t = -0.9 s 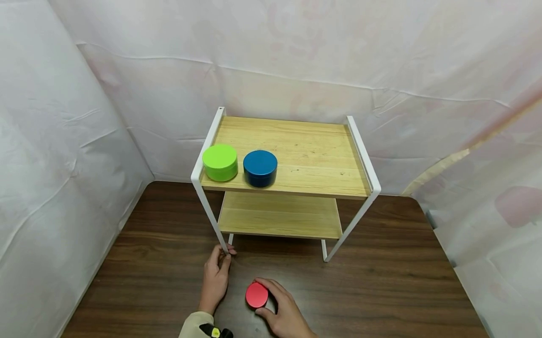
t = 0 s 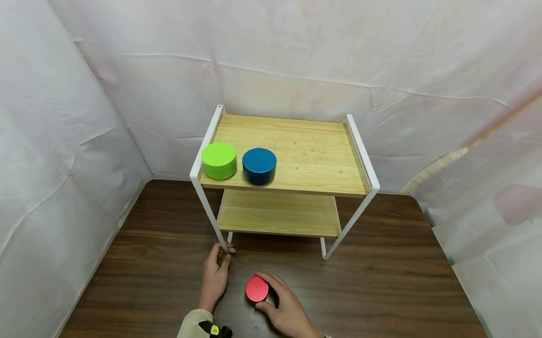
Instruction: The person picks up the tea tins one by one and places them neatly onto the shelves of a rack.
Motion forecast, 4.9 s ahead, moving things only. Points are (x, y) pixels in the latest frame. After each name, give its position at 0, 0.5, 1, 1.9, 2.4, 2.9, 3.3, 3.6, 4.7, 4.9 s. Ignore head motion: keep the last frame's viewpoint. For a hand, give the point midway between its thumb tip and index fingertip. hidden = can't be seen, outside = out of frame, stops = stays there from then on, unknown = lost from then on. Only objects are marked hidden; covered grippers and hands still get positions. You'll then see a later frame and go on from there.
red round tea tin: (257, 289) (258, 287) (259, 282) (259, 275) (261, 270) (263, 265) (264, 259) (265, 254) (276, 234) (276, 232)
right hand: (252, 290) (253, 289) (255, 284) (254, 277) (255, 272) (258, 266) (259, 259) (260, 255) (273, 236) (273, 234)

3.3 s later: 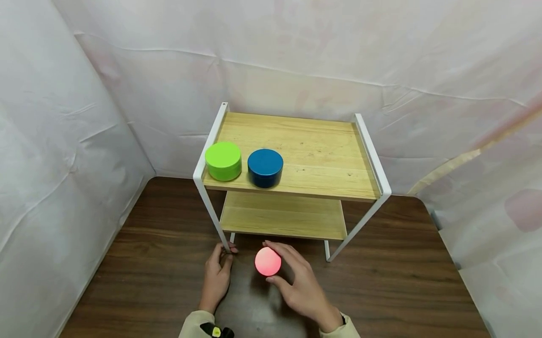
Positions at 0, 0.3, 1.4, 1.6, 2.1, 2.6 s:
red round tea tin: (268, 262) (269, 257) (281, 238) (281, 235) (292, 223) (304, 215)
right hand: (263, 262) (264, 258) (277, 240) (278, 238) (289, 222) (303, 214)

